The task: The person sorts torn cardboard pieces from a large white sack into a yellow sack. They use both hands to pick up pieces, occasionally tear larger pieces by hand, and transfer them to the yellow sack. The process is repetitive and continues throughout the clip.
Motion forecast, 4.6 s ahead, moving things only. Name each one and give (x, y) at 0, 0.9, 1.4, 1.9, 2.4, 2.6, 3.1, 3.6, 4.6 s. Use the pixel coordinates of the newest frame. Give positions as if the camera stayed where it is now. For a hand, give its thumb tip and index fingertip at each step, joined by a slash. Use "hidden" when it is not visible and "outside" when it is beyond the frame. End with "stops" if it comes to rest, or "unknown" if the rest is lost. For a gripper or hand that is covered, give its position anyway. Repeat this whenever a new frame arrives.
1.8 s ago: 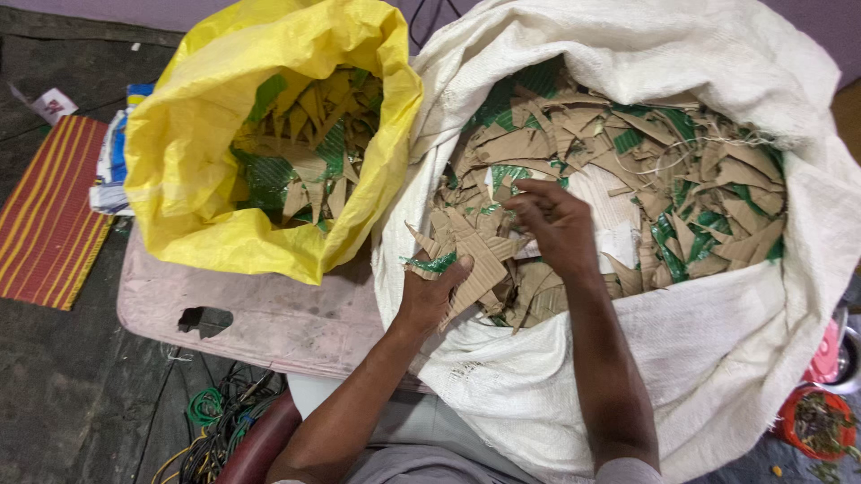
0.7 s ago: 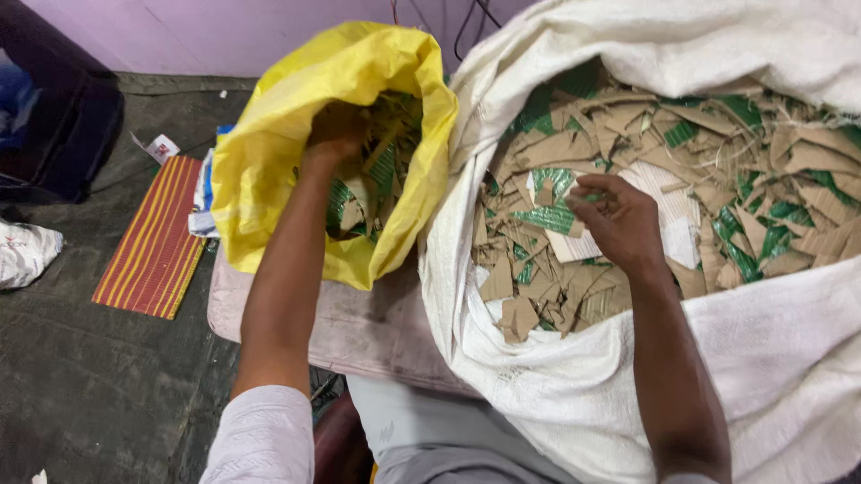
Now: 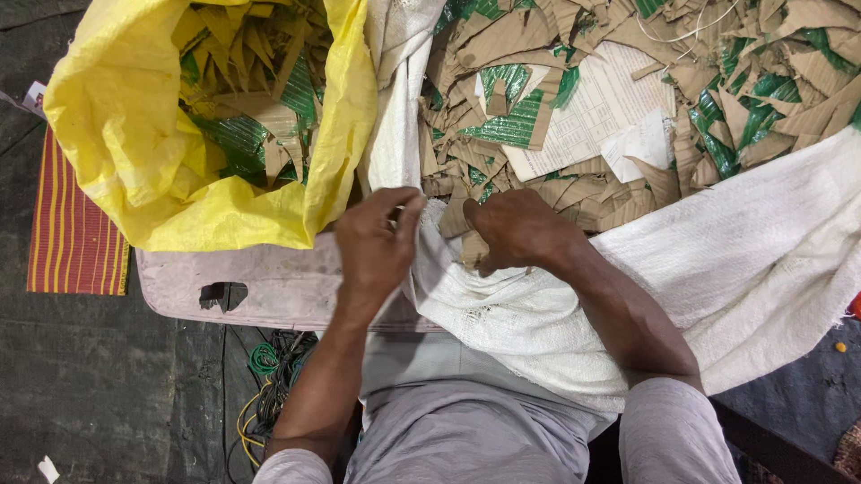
bunch of brown and green cardboard scraps: (465, 231) (460, 212) (449, 198) (446, 193) (442, 186) (453, 184) (452, 184) (449, 188) (456, 190)
left hand: (419, 196)/(418, 194) (472, 218)/(478, 222) (451, 204)/(466, 197) (452, 203)/(460, 185) (453, 197)/(457, 189) (452, 199)/(457, 184) (450, 201)/(458, 185) (448, 189)/(457, 191) (451, 199)/(461, 189)
right hand: (482, 280)/(480, 225) (472, 235)/(446, 171) (513, 150)/(522, 84) (487, 157)/(495, 149) (465, 216)/(446, 178) (471, 156)/(476, 130) (458, 155)/(470, 143) (451, 233)/(459, 223) (469, 154)/(483, 99)

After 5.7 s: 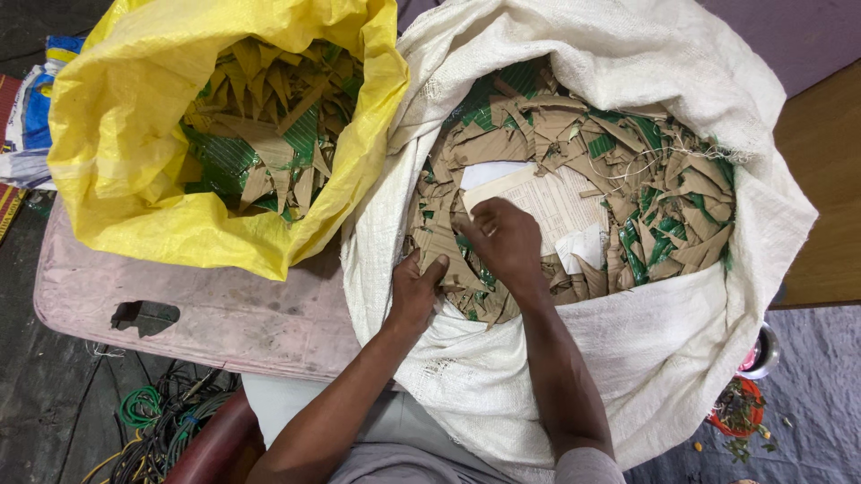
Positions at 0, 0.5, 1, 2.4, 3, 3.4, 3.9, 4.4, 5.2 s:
bunch of brown and green cardboard scraps: (444, 250) (444, 243) (452, 250) (456, 259) (349, 211) (316, 128) (314, 91) hidden hidden
left hand: (445, 257)/(449, 248) (447, 255)/(451, 249) (444, 255)/(451, 247) (456, 267)/(461, 262) (345, 224)/(349, 203) (280, 85)/(294, 74) (287, 54)/(283, 57) (303, 69)/(290, 55) (391, 239)/(386, 218)
right hand: (455, 228)/(473, 216) (443, 204)/(457, 167) (492, 202)/(524, 182) (463, 209)/(465, 208) (498, 193)/(500, 198) (499, 201)/(501, 200) (507, 205)/(514, 199) (588, 170)/(604, 159) (564, 147)/(577, 112)

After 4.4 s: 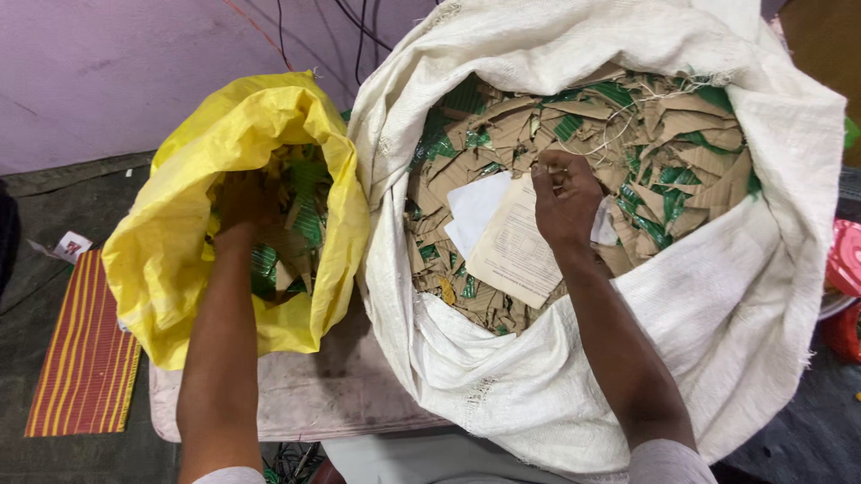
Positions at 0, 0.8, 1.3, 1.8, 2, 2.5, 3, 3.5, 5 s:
bunch of brown and green cardboard scraps: hidden hidden (504, 216) (459, 269) (466, 264) (465, 269) (463, 263) (470, 269) (484, 272)
left hand: (271, 173)/(259, 165) (352, 303)/(345, 285) (455, 263)/(479, 257) (460, 261)/(475, 255) (458, 267)/(471, 258) (454, 269)/(469, 260) (453, 264)/(475, 267) (462, 272)/(473, 265) (482, 281)/(476, 261)
right hand: (533, 170)/(544, 155) (511, 154)/(509, 119) (511, 220)/(511, 206) (455, 288)/(455, 259) (457, 202)/(469, 175) (456, 178)/(442, 173) (479, 254)/(467, 257) (503, 251)/(493, 250) (438, 205)/(442, 187)

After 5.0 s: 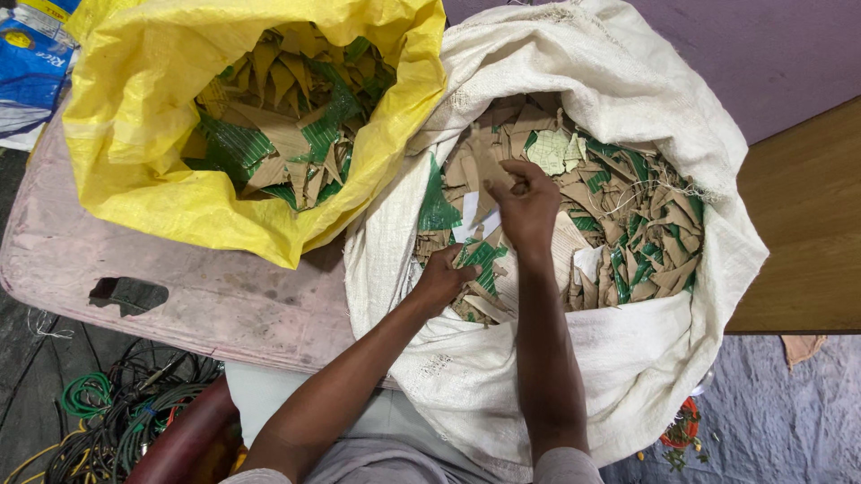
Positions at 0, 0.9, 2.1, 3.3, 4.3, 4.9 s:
bunch of brown and green cardboard scraps: (479, 261) (490, 249) (451, 259) (455, 254) (308, 163) (307, 119)
cream printed paper booklet: (538, 259) (538, 259) (516, 272) (555, 203) (407, 163) (339, 78)
left hand: (480, 268)/(471, 248) (476, 263)/(479, 251) (462, 257)/(470, 244) (469, 255)/(472, 248) (375, 200)/(379, 195) (291, 25)/(271, 45)
right hand: (490, 182)/(500, 168) (523, 233)/(531, 210) (516, 264)/(554, 225) (587, 232)/(606, 219) (587, 236)/(570, 236) (560, 236)/(554, 234)

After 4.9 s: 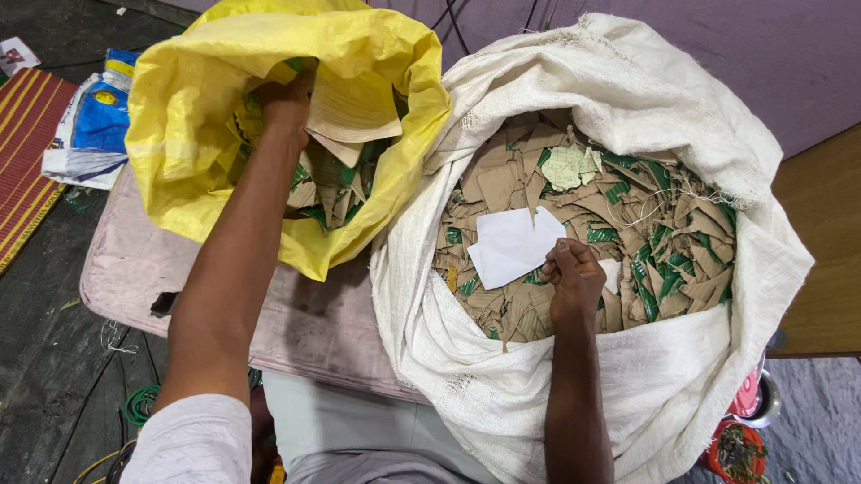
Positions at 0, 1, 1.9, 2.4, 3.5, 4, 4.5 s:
cream printed paper booklet: (352, 108) (380, 129) (319, 103) stops
folded white paper: (514, 245) (514, 245) (512, 250) (509, 259) (450, 275) stops
left hand: (310, 66)/(296, 84) (362, 166)/(363, 118) (422, 206)/(413, 196) (508, 306)/(498, 250) (434, 270)/(441, 264) stops
right hand: (561, 244)/(557, 242) (556, 247)/(555, 243) (517, 264)/(574, 228) (501, 293)/(516, 264) (503, 255)/(533, 241) (493, 259)/(515, 208) (507, 253)/(537, 235)

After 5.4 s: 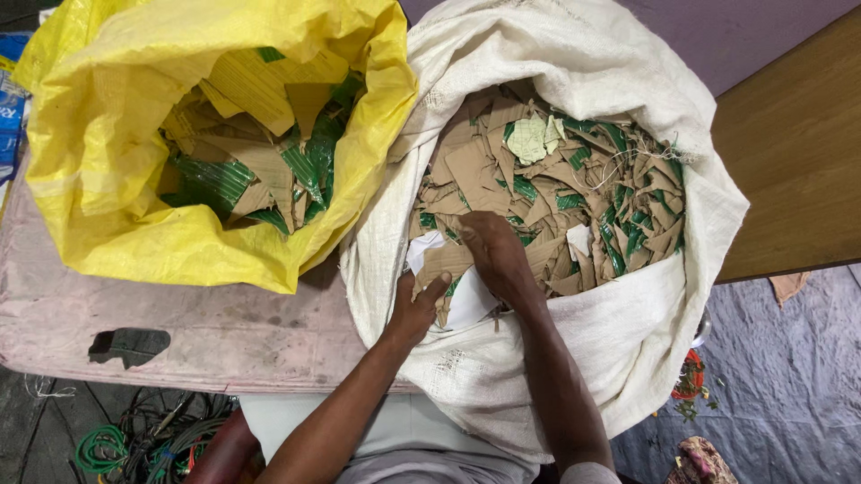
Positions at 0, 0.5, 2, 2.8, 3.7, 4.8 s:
folded white paper: (451, 278) (451, 276) (435, 260) (446, 263) (449, 266) (429, 248)
bunch of brown and green cardboard scraps: (447, 269) (446, 263) (446, 269) (443, 268) (446, 270) (449, 291)
pale green paper scrap: (534, 138) (534, 138) (534, 138) (531, 136) (516, 142) (446, 272)
right hand: (462, 235)/(462, 219) (468, 183)/(489, 165) (464, 268)/(473, 254) (516, 157)/(518, 146) (512, 168)/(519, 150) (477, 258)/(481, 224)

